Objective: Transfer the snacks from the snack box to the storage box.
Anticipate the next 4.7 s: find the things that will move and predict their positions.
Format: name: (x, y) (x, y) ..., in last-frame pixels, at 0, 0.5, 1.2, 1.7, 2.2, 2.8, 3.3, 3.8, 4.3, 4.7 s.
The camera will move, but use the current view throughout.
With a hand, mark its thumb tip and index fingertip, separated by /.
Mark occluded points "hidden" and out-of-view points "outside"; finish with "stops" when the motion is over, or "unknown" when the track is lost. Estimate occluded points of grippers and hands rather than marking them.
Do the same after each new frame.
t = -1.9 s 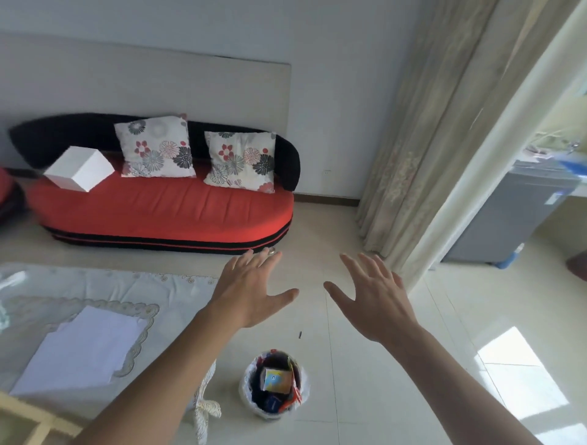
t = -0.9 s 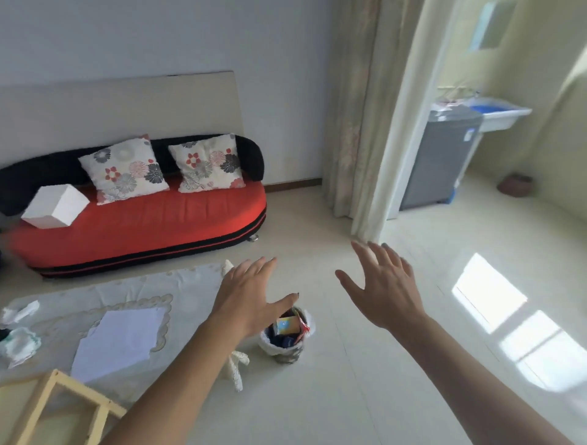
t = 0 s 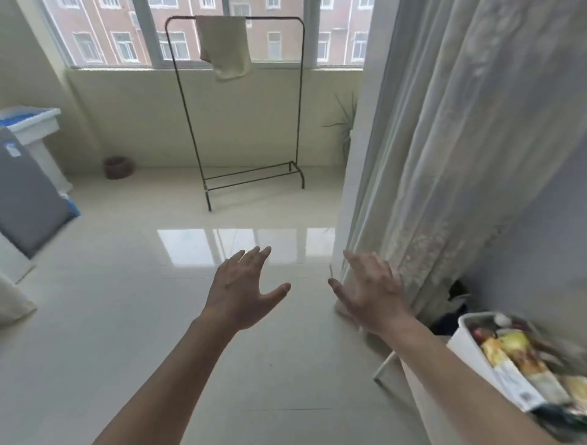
yellow walnut snack pouch: (525, 358) (525, 358) (525, 358) (525, 358) (525, 358) (525, 358) (531, 359) (532, 359) (554, 346) outside
white and yellow snack pouch with barcode: (510, 376) (510, 376) (510, 376) (510, 376) (510, 376) (510, 376) (516, 380) (518, 380) (533, 364) (555, 330)
left hand: (288, 280)/(268, 241) (493, 301)/(466, 258) (569, 309)/(577, 276) (549, 331)/(561, 314) (524, 360)/(534, 356) (511, 366)/(513, 365) (506, 371)/(519, 380) (506, 370)/(522, 379) (523, 354)/(539, 363) (542, 323)/(560, 330)
right hand: (333, 277)/(346, 252) (548, 322)/(562, 308) outside outside (576, 378)/(577, 358) (552, 395)/(535, 365) (545, 390)/(530, 363) (546, 391)/(530, 363) (573, 382)/(551, 351) outside

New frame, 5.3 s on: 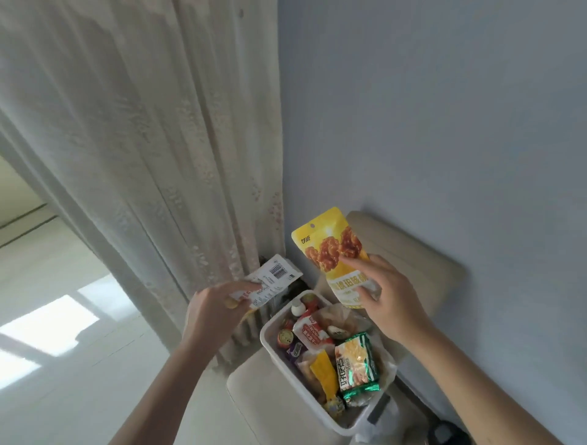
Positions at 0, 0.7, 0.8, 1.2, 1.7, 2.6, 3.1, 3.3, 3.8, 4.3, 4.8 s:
yellow walnut snack pouch: (337, 257) outside outside hidden hidden hidden hidden hidden hidden hidden hidden
left hand: (250, 300)/(261, 286) outside unknown
right hand: (360, 288)/(343, 258) outside outside unknown

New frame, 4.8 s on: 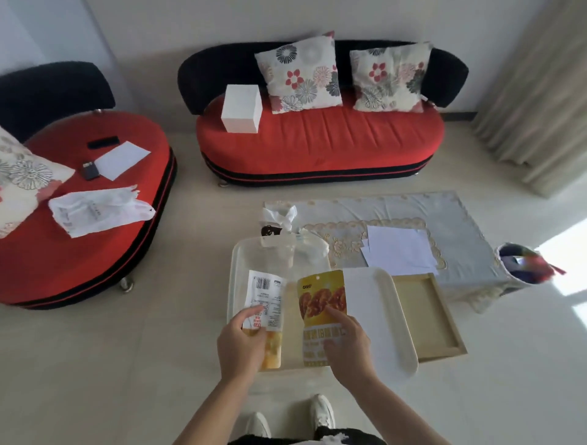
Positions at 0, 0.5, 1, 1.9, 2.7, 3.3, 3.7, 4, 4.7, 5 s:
yellow walnut snack pouch: (323, 317) (289, 339) (289, 339) hidden hidden hidden hidden hidden hidden hidden
white and yellow snack pouch with barcode: (263, 317) (241, 325) (241, 325) hidden hidden hidden hidden hidden hidden hidden
left hand: (263, 329)/(266, 307) (273, 337)/(256, 306) (310, 343)/(299, 298) outside unknown
right hand: (332, 345)/(326, 311) (302, 336)/(314, 306) (341, 338)/(368, 304) unknown

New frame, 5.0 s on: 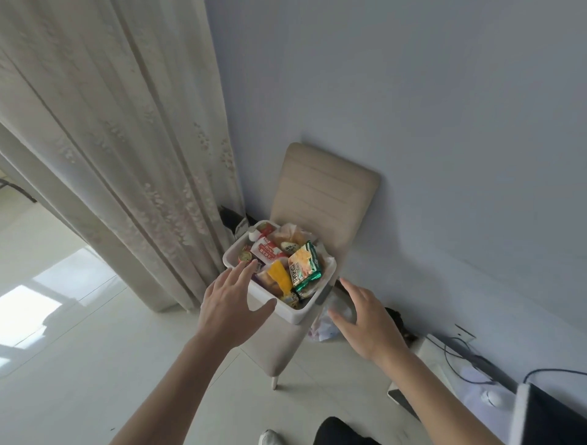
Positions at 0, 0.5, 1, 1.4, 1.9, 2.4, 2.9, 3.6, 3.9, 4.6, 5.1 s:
green cracker packet: (305, 266) (305, 266) (305, 266) (305, 266) (300, 267) (303, 258) (311, 218) (302, 177) (252, 187) outside hidden
round bread in clear wrapper: (291, 238) (291, 238) (291, 238) (291, 238) (298, 237) (303, 230) (290, 182) (244, 174) (179, 204) outside hidden
left hand: (277, 295)/(256, 256) (278, 245)/(271, 217) (286, 230)/(288, 210) (288, 242)/(295, 220) (291, 247)/(305, 224) (291, 234)/(307, 217) (282, 189)/(290, 166) (250, 185)/(233, 150) (190, 218)/(157, 179) unknown
right hand: (329, 306)/(341, 275) (310, 254)/(321, 237) (306, 247)/(316, 232) (299, 259)/(310, 241) (297, 267)/(303, 248) (300, 259)/(306, 239) (307, 219)/(316, 195) (305, 185)/(309, 151) (259, 199)/(253, 161) outside unknown

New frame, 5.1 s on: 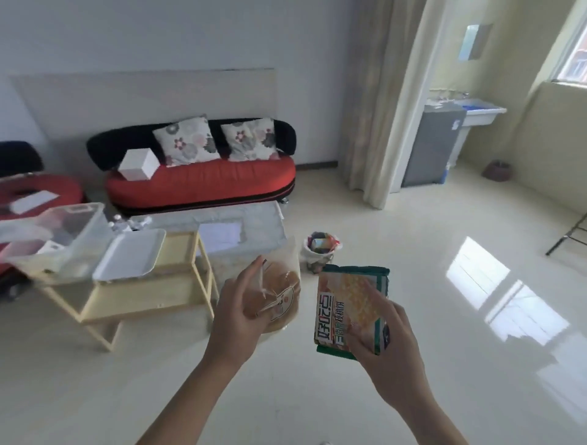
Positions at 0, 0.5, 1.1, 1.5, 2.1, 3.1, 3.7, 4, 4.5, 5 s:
green cracker packet: (351, 311) (230, 254) (139, 218) (76, 223) (30, 228) (65, 221) (72, 237) (62, 245) (63, 252) (63, 252)
round bread in clear wrapper: (274, 294) (161, 270) (75, 249) outside outside (29, 233) (49, 245) stops
left hand: (276, 312)/(261, 260) (165, 279)/(137, 243) (84, 247)/(43, 222) outside outside (15, 224)/(6, 205) (29, 235)/(32, 216) (30, 232)/(31, 217) (20, 216)/(32, 204) (32, 200)/(56, 186)
right hand: (348, 340)/(366, 290) (229, 273)/(230, 230) (142, 232)/(132, 194) (72, 234)/(63, 199) (15, 234)/(13, 204) (43, 217)/(53, 198) (48, 230)/(59, 212) (39, 230)/(57, 213) (38, 214)/(59, 202) (34, 195)/(69, 188)

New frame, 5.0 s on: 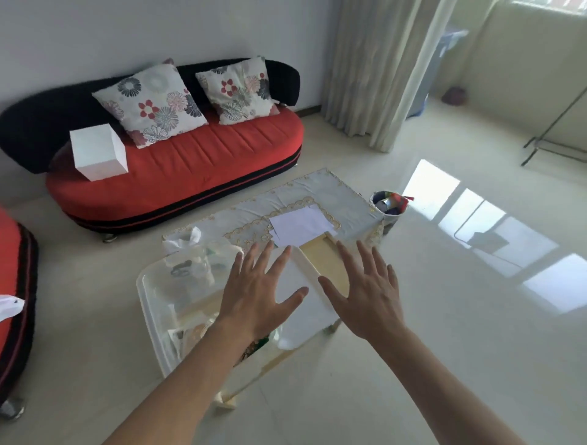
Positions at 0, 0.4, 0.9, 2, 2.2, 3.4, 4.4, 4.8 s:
left hand: (305, 284)/(288, 241) (517, 336)/(485, 274) outside outside outside outside outside outside
right hand: (324, 276)/(342, 240) (556, 343)/(562, 300) outside outside outside outside outside outside

